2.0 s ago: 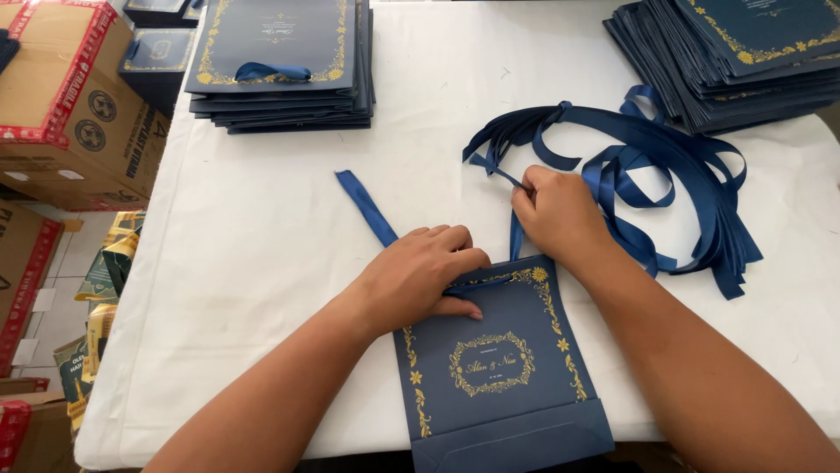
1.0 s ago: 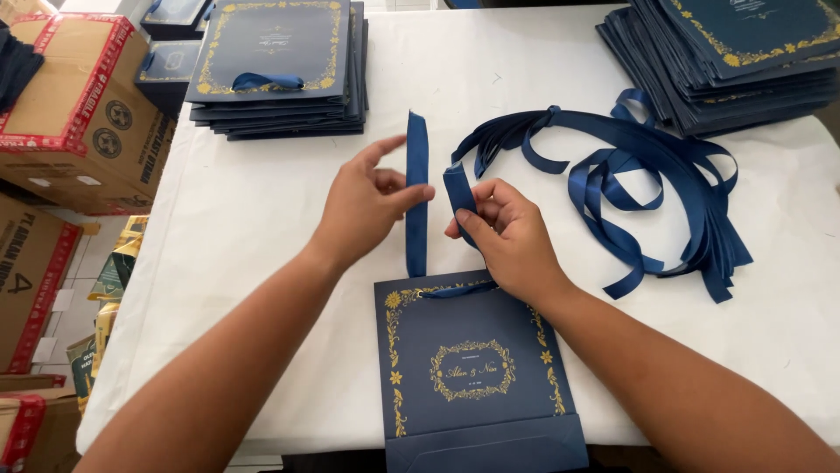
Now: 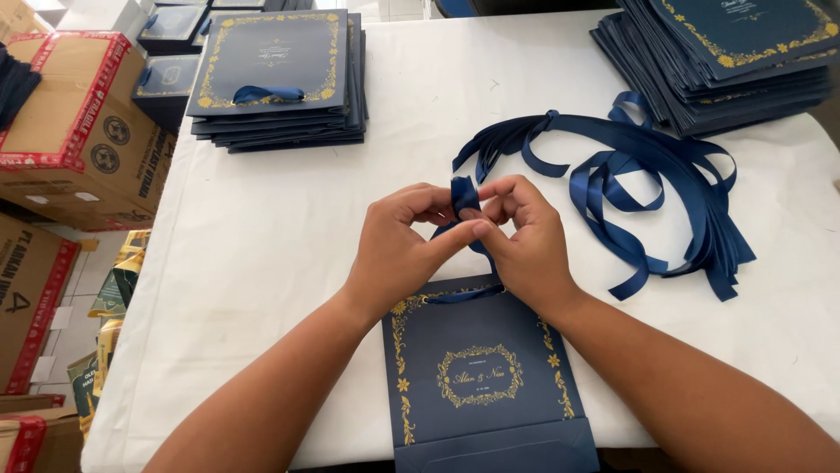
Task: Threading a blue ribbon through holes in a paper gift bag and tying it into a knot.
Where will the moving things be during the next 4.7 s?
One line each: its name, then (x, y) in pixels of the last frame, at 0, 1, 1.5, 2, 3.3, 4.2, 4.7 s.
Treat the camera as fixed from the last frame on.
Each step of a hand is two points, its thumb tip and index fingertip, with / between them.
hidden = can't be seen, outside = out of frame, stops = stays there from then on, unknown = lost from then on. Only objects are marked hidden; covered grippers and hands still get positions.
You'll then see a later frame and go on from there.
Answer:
navy gift bag with gold border: (486, 381) (486, 381) (486, 381) (486, 381) (486, 381) (454, 359) (454, 357)
blue satin ribbon: (462, 230) (462, 235) (470, 236) (469, 237) (452, 237) (447, 223) (441, 217)
left hand: (488, 223)/(472, 208) (458, 199)/(458, 190) (465, 205)/(467, 192) (458, 214)/(467, 196) (423, 174)/(441, 171) (401, 161)/(418, 152) (398, 161)/(418, 153)
right hand: (466, 211)/(476, 202) (466, 205)/(459, 206) (473, 198)/(463, 204) (468, 206)/(464, 212) (453, 233)/(448, 237) (452, 228)/(454, 226) (455, 228)/(441, 234)

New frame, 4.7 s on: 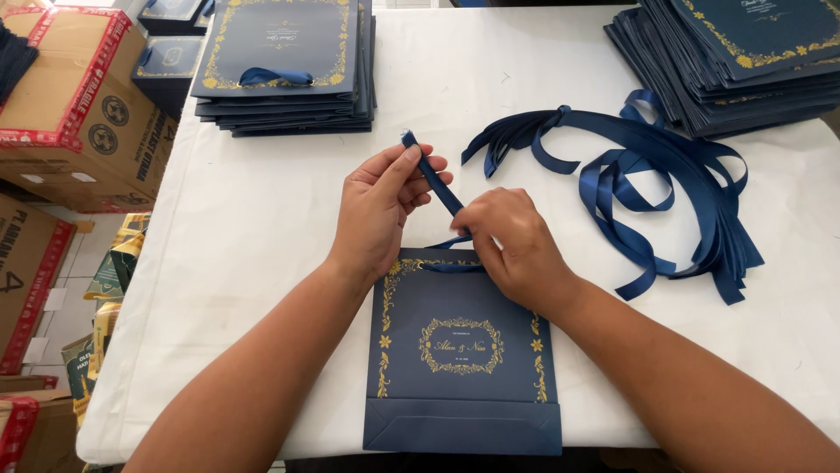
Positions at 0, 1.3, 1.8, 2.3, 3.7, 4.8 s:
navy gift bag with gold border: (462, 352) (464, 307) (450, 337) (448, 335) stops
blue satin ribbon: (454, 210) (469, 212) (455, 222) (464, 213) (481, 209) (475, 204)
left hand: (412, 151)/(432, 144) (453, 213)/(438, 147) (441, 230)/(449, 131) (457, 214)/(467, 128) (467, 191)/(441, 134) (465, 197)/(464, 200)
right hand: (467, 222)/(453, 227) (472, 205)/(478, 216) (456, 231)/(458, 234) (472, 213)/(471, 227) (495, 196)/(485, 194) (476, 205)/(475, 200)

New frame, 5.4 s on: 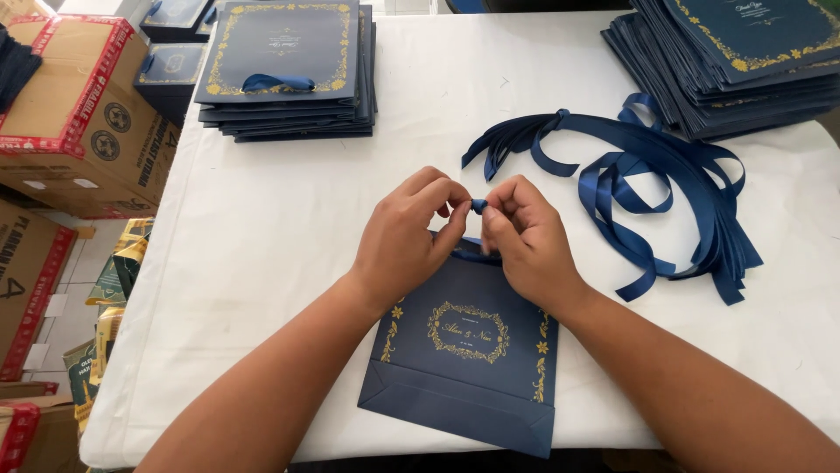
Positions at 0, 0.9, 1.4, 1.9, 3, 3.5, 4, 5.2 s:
blue satin ribbon: (478, 208) (474, 204) (470, 213) (464, 215) (471, 218) (469, 218) (466, 223) (487, 204)
left hand: (466, 203)/(465, 207) (462, 196)/(464, 200) (457, 209)/(455, 213) (475, 229)/(484, 191) (466, 226)/(472, 210) (460, 214)/(465, 211) (468, 230)/(476, 211) (469, 234)/(467, 209)
right hand: (487, 207)/(479, 213) (486, 202)/(476, 207) (480, 210)/(471, 218) (478, 211)/(468, 217) (485, 214)/(483, 223) (481, 214)/(476, 225) (476, 223)/(474, 233) (482, 204)/(486, 202)

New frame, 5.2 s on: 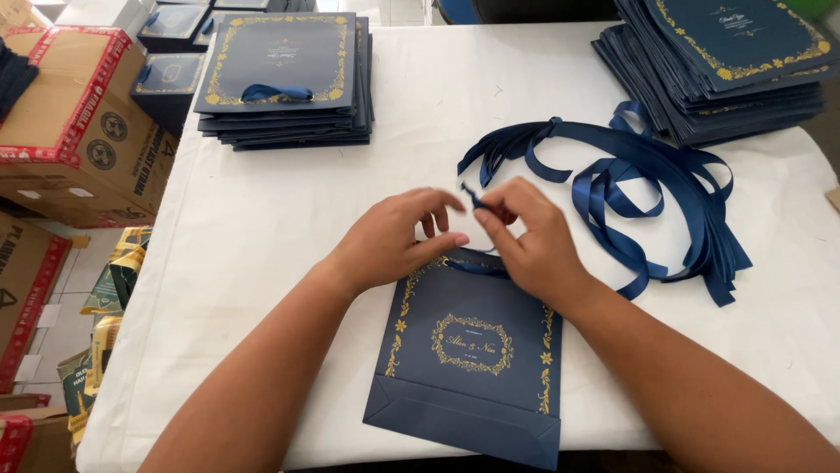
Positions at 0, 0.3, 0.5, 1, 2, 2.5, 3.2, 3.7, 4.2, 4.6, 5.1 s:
navy gift bag with gold border: (469, 355) (468, 353) (463, 352) (572, 309) (504, 319) (502, 299) (492, 278) (546, 260) (507, 163) (277, 37) (261, 58)
blue satin ribbon: (480, 210) (499, 232) (487, 234) (614, 345) (515, 335) (510, 304) (509, 273) (534, 270) (514, 230) (276, 75) (270, 86)
left hand: (464, 240)/(461, 216) (463, 265)/(458, 249) (457, 255)/(448, 250) (496, 332)/(499, 339) (486, 408)/(447, 386) (478, 371)/(421, 367) (437, 318)/(421, 273) (448, 267)/(452, 261) (414, 251)/(403, 193) (414, 262)/(409, 200) (423, 262)/(418, 199)
right hand: (475, 211)/(480, 209) (482, 202)/(497, 196) (475, 214)/(476, 196) (687, 408)/(697, 375) (521, 412)/(530, 310) (538, 345)/(550, 308) (565, 299)/(567, 266) (722, 225)/(683, 189) (575, 190)/(571, 144) (329, 35)/outside (229, 32)/(257, 6)

